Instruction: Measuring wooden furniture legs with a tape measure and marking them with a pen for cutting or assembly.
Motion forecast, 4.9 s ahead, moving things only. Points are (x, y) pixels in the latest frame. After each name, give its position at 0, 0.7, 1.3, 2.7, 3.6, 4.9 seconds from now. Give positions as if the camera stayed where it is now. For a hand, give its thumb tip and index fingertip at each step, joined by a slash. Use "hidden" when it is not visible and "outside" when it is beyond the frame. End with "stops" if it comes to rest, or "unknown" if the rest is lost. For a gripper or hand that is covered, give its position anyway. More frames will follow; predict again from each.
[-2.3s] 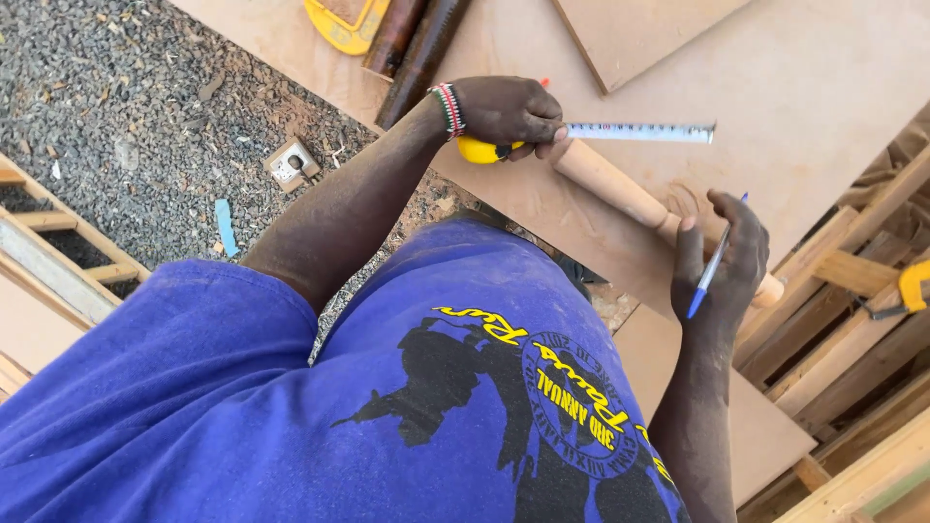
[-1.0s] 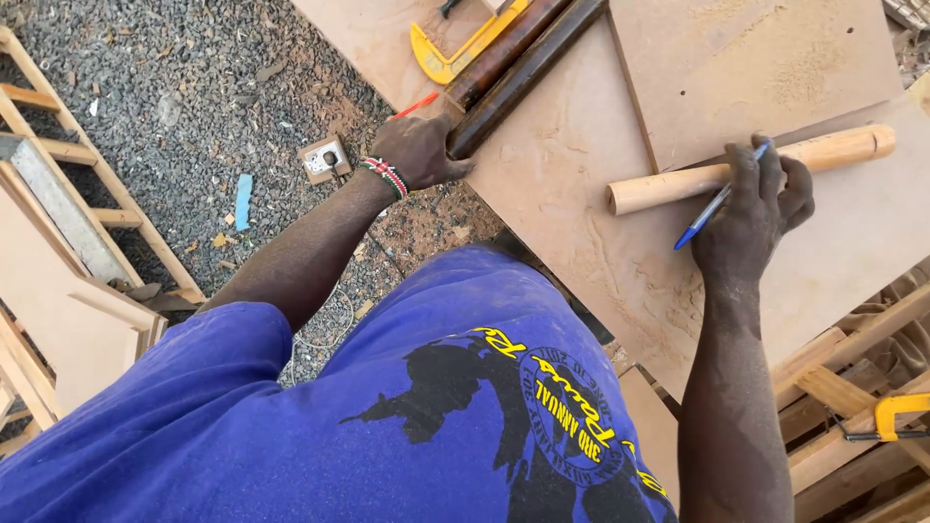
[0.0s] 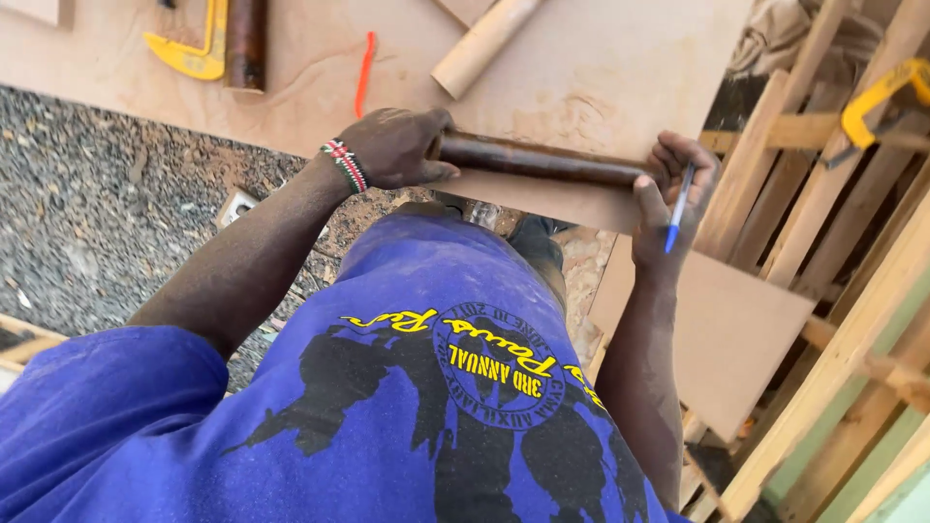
yellow tape measure: hidden (496, 204) (437, 198) (383, 147) stops
blue ballpoint pen: (680, 206) (611, 250) (682, 236) (651, 207) (622, 201) (626, 196)
dark brown wooden leg: (542, 160) (586, 159) (586, 159) (531, 146) stops
left hand: (452, 172)/(450, 132) (615, 149)/(598, 113) (494, 188)/(495, 181) (461, 131)/(414, 132) (461, 128)/(419, 133) (460, 128)/(425, 133)
right hand: (638, 178)/(681, 146) (573, 185)/(577, 179) (637, 180)/(653, 177) (606, 173)/(622, 151) (586, 168)/(587, 164) (588, 167)/(589, 166)

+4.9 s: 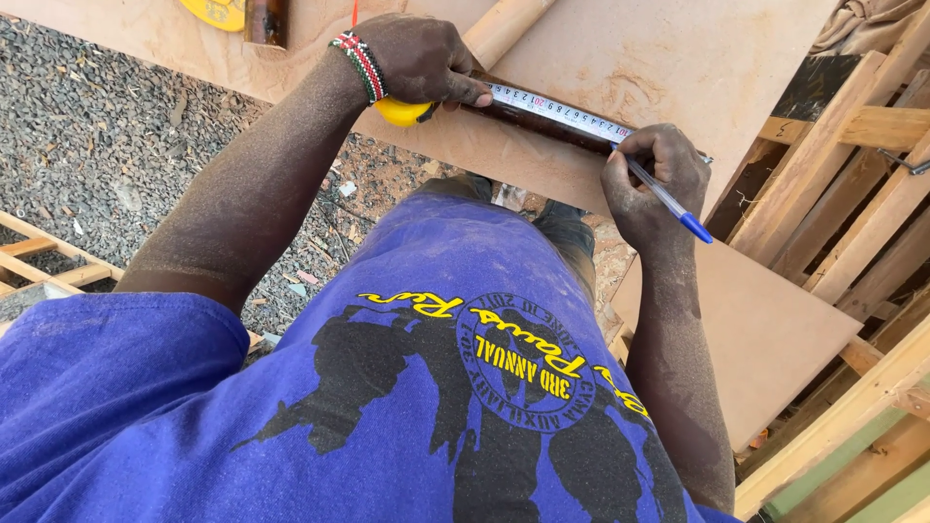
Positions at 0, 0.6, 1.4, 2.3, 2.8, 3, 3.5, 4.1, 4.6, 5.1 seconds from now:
blue ballpoint pen: (663, 195) (700, 200) (690, 201) (686, 204) (687, 202) (685, 201) (682, 203) (686, 199) stops
right hand: (624, 158)/(626, 157) (648, 159)/(651, 160) (647, 161)/(652, 161) (646, 162)/(650, 165) (645, 160)/(649, 162) (646, 160)/(648, 162) stops

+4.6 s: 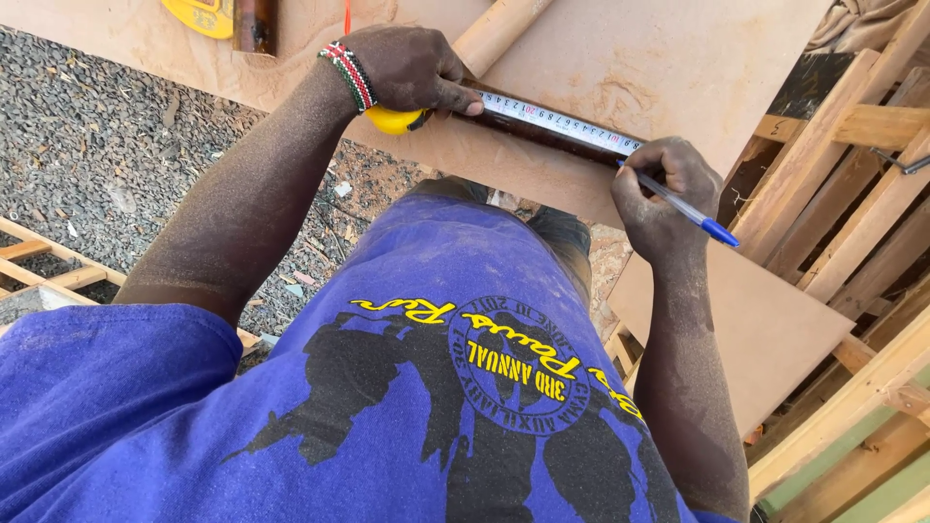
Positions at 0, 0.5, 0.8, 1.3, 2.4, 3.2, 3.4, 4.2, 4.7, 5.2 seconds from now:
yellow tape measure: (397, 118) (398, 117) (397, 117) (400, 114) (251, 100) (244, 108) (277, 148) (471, 184) (424, 166) (431, 157)
blue ballpoint pen: (679, 203) (678, 205) (674, 209) (692, 206) (622, 148) (631, 56) (657, 91) (722, 224) (710, 236) (709, 221)
dark brown wooden leg: (554, 135) (555, 135) (553, 136) (559, 136) (551, 126) (564, 51) stops
reddish-brown wooden leg: (256, 26) (256, 26) (256, 26) (256, 26) (256, 26) outside outside (615, 177) stops
left hand: (481, 111)/(437, 112) (482, 109)/(440, 110) (480, 112)/(438, 111) (485, 106)/(458, 104) (243, 7)/(251, 42) (248, 15)/(269, 27) (321, 89)/(342, 91) (537, 166)/(553, 165) (496, 152)/(491, 172) (509, 154)/(473, 167)
right hand: (632, 170)/(631, 172) (634, 172)/(632, 173) (629, 176)/(629, 176) (636, 167)/(639, 175) (632, 152)/(607, 109) (606, 70)/(640, 32) (631, 64)/(670, 45) (716, 210)/(744, 215) (707, 219)/(733, 225) (720, 205)/(730, 215)

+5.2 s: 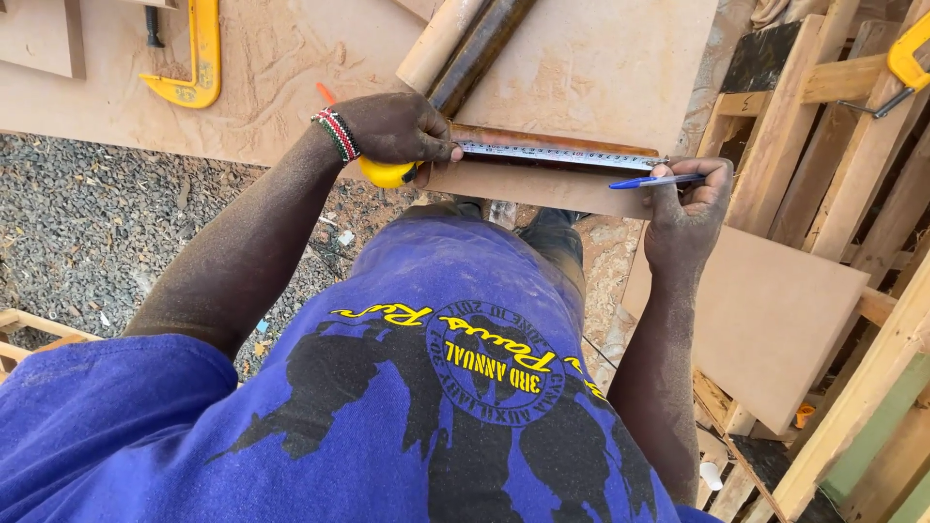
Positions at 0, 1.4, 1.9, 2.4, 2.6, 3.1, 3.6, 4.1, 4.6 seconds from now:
blue ballpoint pen: (658, 182) (635, 174) (622, 190) (621, 191) (619, 193) (623, 189) (622, 188) (659, 181) (650, 181)
reddish-brown wooden leg: (552, 150) (520, 154) stops
left hand: (459, 157)/(429, 174) (460, 146)/(431, 157) (462, 147)/(428, 156) (461, 146)/(434, 157) (461, 145)/(440, 155) (460, 145)/(431, 158) (461, 147)/(430, 160) (461, 141)/(430, 161) (461, 144)/(440, 156)
right hand: (662, 164)/(676, 173) (585, 161)/(571, 153) (577, 166)/(572, 162) (577, 166)/(571, 163) (575, 172)/(567, 171) (576, 167)/(570, 168) (574, 171)/(567, 172) (601, 165)/(603, 160) (597, 163)/(595, 161)

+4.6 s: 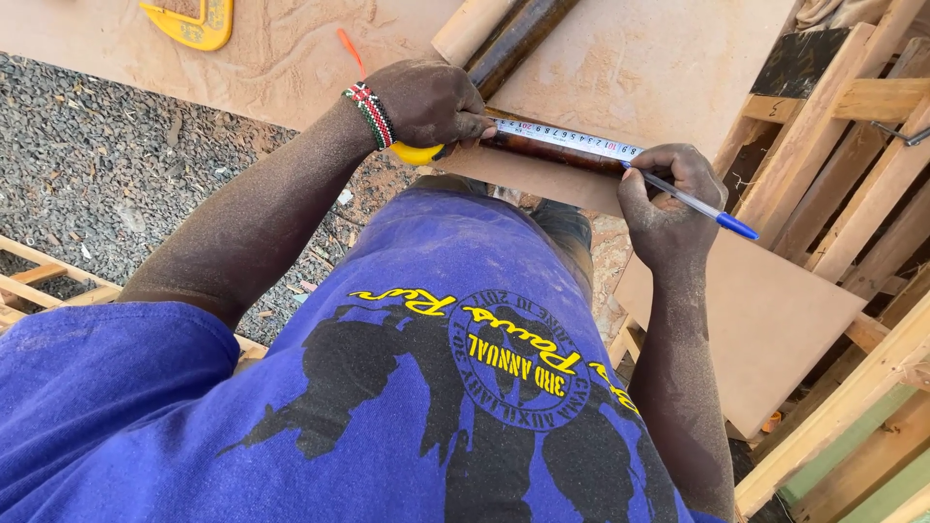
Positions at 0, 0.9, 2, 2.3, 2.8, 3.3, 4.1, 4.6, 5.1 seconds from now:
yellow tape measure: (417, 153) (418, 154) (417, 152) (420, 152) (418, 150) (421, 149) (388, 148) (408, 138) (417, 149)
blue ballpoint pen: (690, 200) (686, 203) (686, 202) (685, 201) (683, 202) (790, 254) (643, 188) (680, 205) (725, 226)
reddish-brown wooden leg: (559, 151) (560, 152) (559, 152) (559, 152) (563, 152) (583, 154) (582, 148) (600, 139) (630, 142)
left hand: (492, 130)/(467, 139) (493, 131)/(460, 136) (494, 131)/(472, 135) (492, 129)/(465, 142) (494, 129)/(464, 143) (502, 129)/(463, 153) (443, 94)/(438, 123) (475, 95)/(476, 94) (499, 112)/(545, 43)
right hand: (637, 173)/(635, 170) (636, 172)/(633, 170) (635, 174)/(632, 171) (634, 179)/(629, 175) (630, 182)/(626, 180) (773, 187)/(776, 174) (626, 175)/(637, 145) (637, 185)/(671, 149) (668, 182)/(719, 151)

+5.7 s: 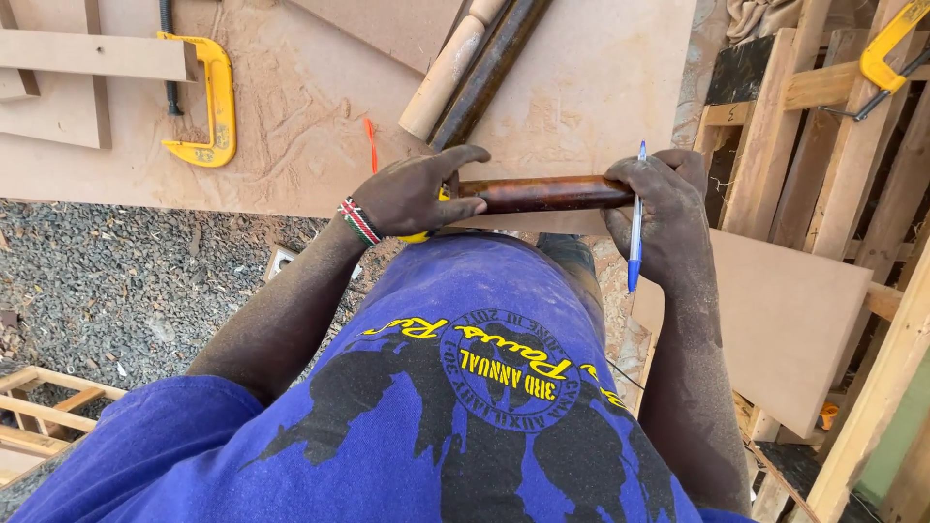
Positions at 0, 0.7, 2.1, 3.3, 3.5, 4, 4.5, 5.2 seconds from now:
yellow tape measure: (418, 228) (449, 245) (454, 210) (459, 214) (462, 217) (463, 215) (458, 196) (465, 193)
blue ballpoint pen: (638, 216) (637, 191) (674, 241) (685, 250) (689, 250) (680, 254) (682, 244) (680, 225)
reddish-brown wooden leg: (549, 193) (564, 178) (556, 173) (567, 178) (572, 181) (566, 188) (567, 179) (568, 176)
left hand: (482, 204)/(486, 152) (497, 219)/(509, 189) (479, 217)/(470, 172) (481, 217)/(461, 171) (483, 223)/(463, 187) (492, 213)/(462, 190) (479, 185)/(457, 186) (502, 199)/(458, 194)
right hand: (597, 193)/(607, 180) (604, 193)/(606, 156) (615, 213)/(627, 200) (653, 205)/(671, 197) (656, 206)/(678, 198) (654, 206)/(671, 196) (662, 195)/(670, 183) (670, 180)/(675, 173)

